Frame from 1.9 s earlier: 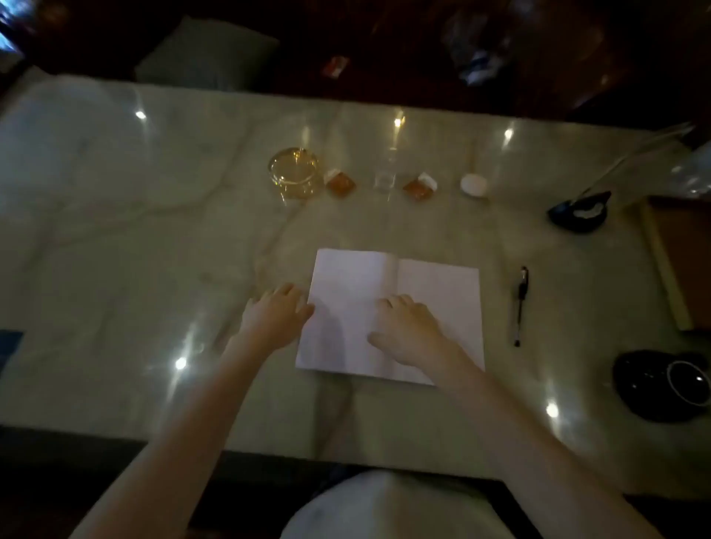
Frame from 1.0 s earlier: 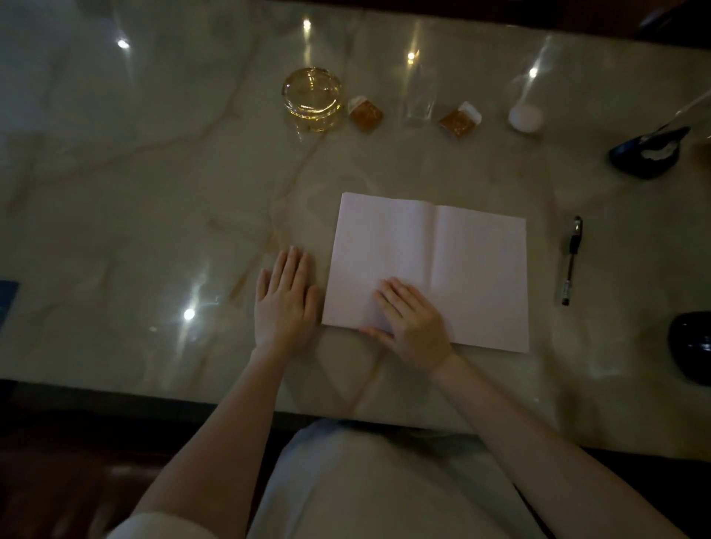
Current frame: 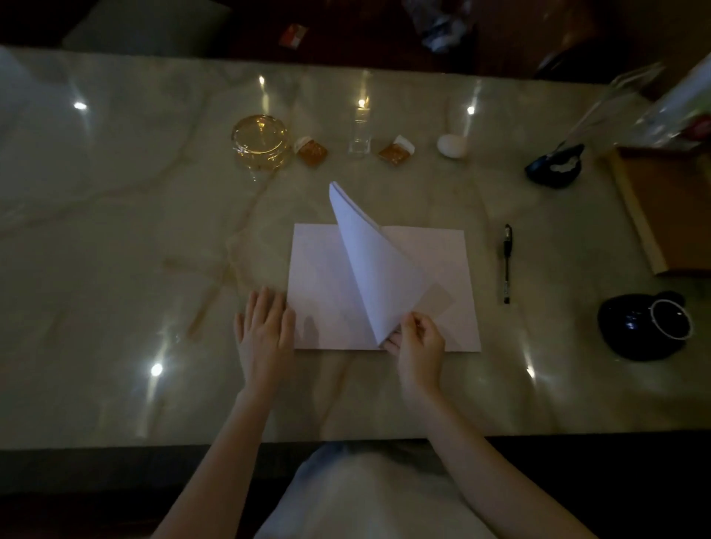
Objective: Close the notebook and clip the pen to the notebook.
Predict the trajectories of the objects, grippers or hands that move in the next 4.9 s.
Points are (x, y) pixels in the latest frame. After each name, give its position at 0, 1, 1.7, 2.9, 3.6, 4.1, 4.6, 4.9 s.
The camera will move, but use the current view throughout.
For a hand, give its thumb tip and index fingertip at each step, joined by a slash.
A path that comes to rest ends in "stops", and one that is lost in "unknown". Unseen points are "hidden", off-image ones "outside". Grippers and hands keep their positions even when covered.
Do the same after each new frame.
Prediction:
red and white notebook: (384, 287) (420, 285) (447, 282) (436, 287) stops
black pen: (508, 263) (508, 263) (508, 263) (508, 263) (487, 231) (442, 204) (432, 187) (421, 191)
left hand: (287, 308)/(276, 291) (363, 285)/(355, 250) (508, 337)/(491, 287) (445, 269)/(426, 241) (435, 249)/(428, 241) (419, 248)/(403, 214) (406, 243)/(403, 223) (410, 237)/(410, 220)
right hand: (406, 314)/(396, 317) (492, 345)/(475, 351) (548, 328)/(534, 323) (513, 239)/(522, 239) (488, 207)/(482, 199) (454, 185)/(455, 180) (443, 169)/(445, 165) (427, 176)/(426, 169)

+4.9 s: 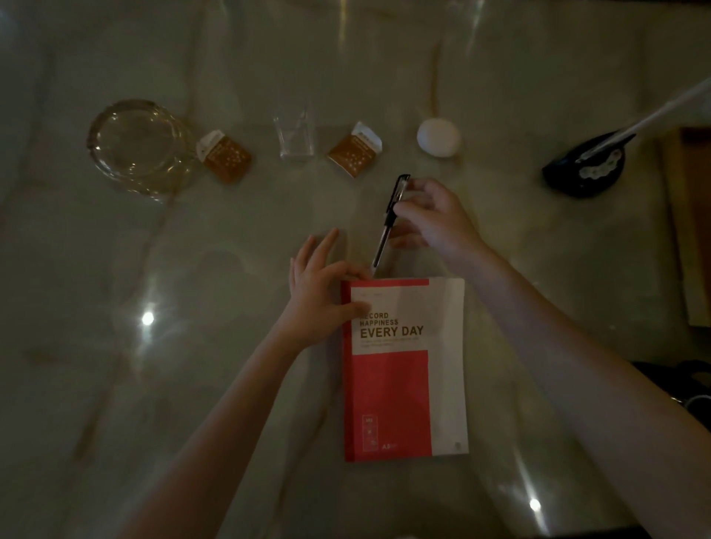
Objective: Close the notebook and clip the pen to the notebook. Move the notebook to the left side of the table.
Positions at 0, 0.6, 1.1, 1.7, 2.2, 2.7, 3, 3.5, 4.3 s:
black pen: (388, 224) (359, 266) (361, 263) (357, 260) (357, 261) (352, 263) (352, 263) (352, 263) (357, 257)
left hand: (369, 305)/(370, 279) (367, 294)/(371, 279) (367, 293)/(372, 279) (367, 290)/(371, 275) (367, 289)/(370, 275) (364, 287)/(359, 273) (355, 320)/(340, 286) (368, 436)/(323, 365) (367, 419)/(358, 376)
right hand: (395, 206)/(396, 190) (357, 256)/(351, 223) (361, 241)/(355, 237) (358, 251)/(355, 245) (359, 258)/(356, 254) (373, 253)/(366, 238) (436, 282)/(429, 273) (431, 429)/(451, 378) (435, 439)/(452, 378)

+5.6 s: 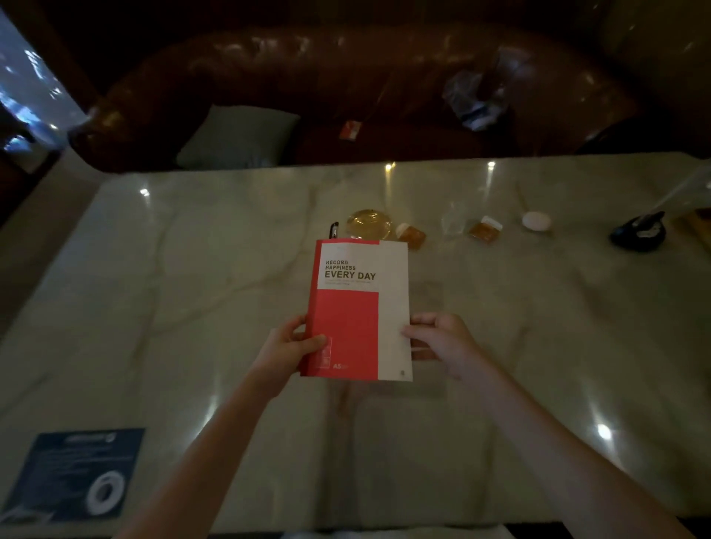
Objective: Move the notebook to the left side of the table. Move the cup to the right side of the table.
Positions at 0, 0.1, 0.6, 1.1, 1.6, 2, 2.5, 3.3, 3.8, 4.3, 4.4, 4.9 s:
red and white notebook: (359, 308) (338, 307) (274, 314) (195, 312) (75, 304) (68, 314) stops
black pen: (334, 231) (313, 229) (245, 238) (167, 237) (62, 231) (56, 253) (53, 261) (54, 260) (54, 260) (54, 260) (54, 260) hidden
left hand: (327, 341)/(325, 317) (304, 340)/(302, 315) (241, 354)/(241, 330) (149, 350)/(155, 324) (8, 332)/(26, 311) (5, 339)/(19, 321) (16, 341)/(10, 324) (29, 336)/(29, 305) (128, 280)/(122, 243) (303, 250)/(294, 209) (328, 243)/(322, 206) (405, 229)/(404, 209)
right hand: (401, 331)/(396, 325) (380, 329)/(375, 323) (317, 329)/(314, 324) (231, 326)/(224, 321) (99, 318)/(94, 313) (79, 325)/(92, 320) (71, 321)/(80, 328) (57, 342)/(80, 320) (158, 274)/(182, 249) (351, 262)/(369, 242) (378, 257)/(398, 229) (474, 235)/(487, 218)

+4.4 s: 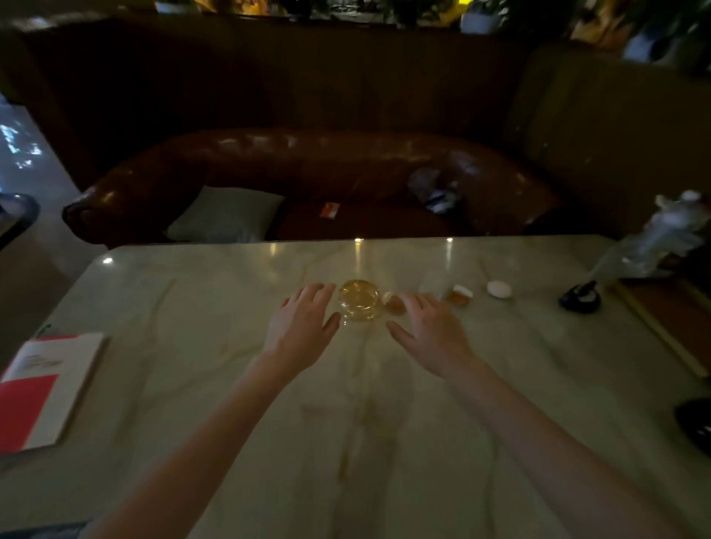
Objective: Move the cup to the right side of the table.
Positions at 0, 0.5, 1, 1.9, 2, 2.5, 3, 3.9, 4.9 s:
black cup with white interior: (695, 425) (695, 425) (695, 425) (695, 425) (695, 425) (707, 434) (702, 428) (700, 423) outside
left hand: (341, 309)/(335, 278) (404, 296)/(401, 281) (522, 316)/(508, 294) (677, 410)/(637, 379) (670, 417)/(633, 385) (670, 419)/(635, 388) (666, 419)/(633, 388) (665, 420)/(634, 390) (673, 420)/(637, 390)
right hand: (384, 320)/(397, 297) (459, 301)/(467, 287) (561, 316)/(563, 299) outside outside outside outside outside outside

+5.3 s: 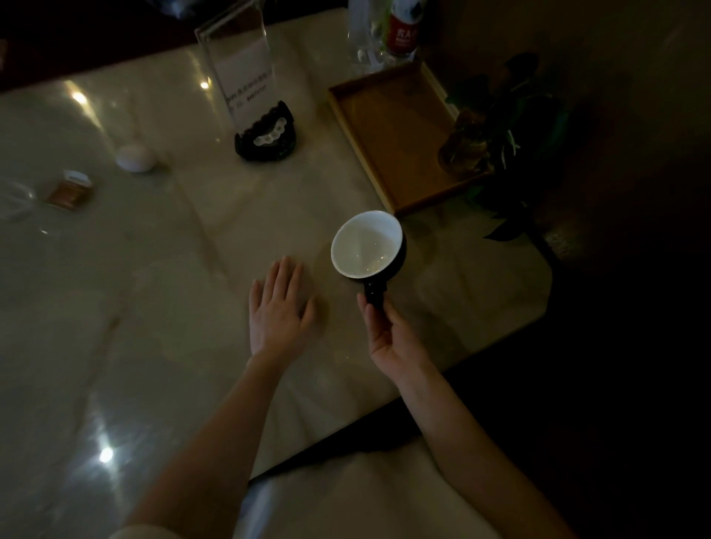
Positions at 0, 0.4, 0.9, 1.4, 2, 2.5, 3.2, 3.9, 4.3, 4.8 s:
black cup with white interior: (369, 248) (382, 254) (384, 256) (385, 257) (397, 250) (396, 237) (400, 232) stops
left hand: (314, 298)/(296, 262) (313, 297)/(297, 262) (312, 297)/(296, 261) (312, 298)/(295, 262) (322, 273)/(306, 255) (343, 263)/(326, 231) (345, 263)/(326, 233) (341, 263)/(328, 234) (307, 284)/(303, 257) (204, 239)/(197, 194)
right hand: (381, 295)/(364, 294) (384, 306)/(368, 301) (389, 309)/(369, 314) (382, 302)/(369, 306) (432, 277)/(426, 280) (436, 235)/(437, 238) (433, 213)/(436, 212) (446, 235)/(443, 231) (385, 286)/(385, 278) (270, 221)/(278, 191)

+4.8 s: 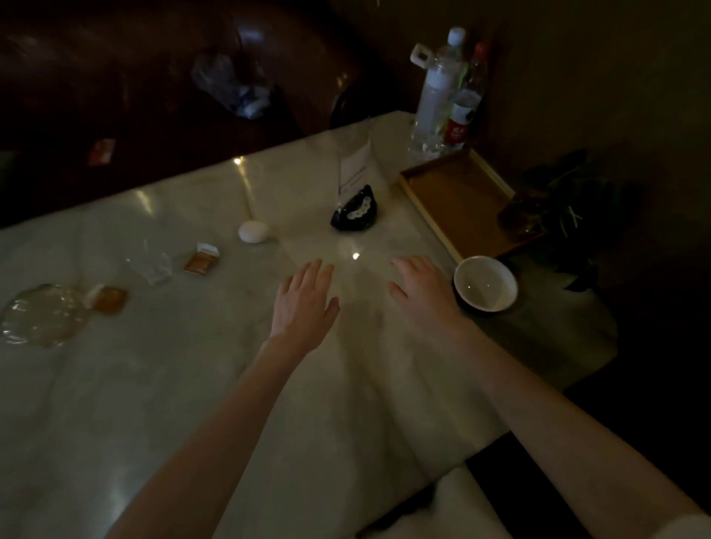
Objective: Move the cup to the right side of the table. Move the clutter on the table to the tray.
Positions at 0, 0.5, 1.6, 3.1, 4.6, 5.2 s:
white oval case: (254, 231) (254, 231) (272, 224) (421, 179) (423, 173) (420, 170)
clear sign holder with black base: (354, 190) (354, 190) (357, 184) (465, 149) stops
left hand: (335, 295)/(328, 260) (299, 233)/(276, 209) (287, 228)/(259, 220) (430, 190)/(411, 173) (406, 203)/(384, 190) (402, 206)/(385, 187)
right hand: (389, 280)/(391, 256) (352, 217)/(366, 174) (332, 215)/(356, 182) (434, 175)/(471, 150) (442, 179)/(447, 174) (420, 174)/(424, 174)

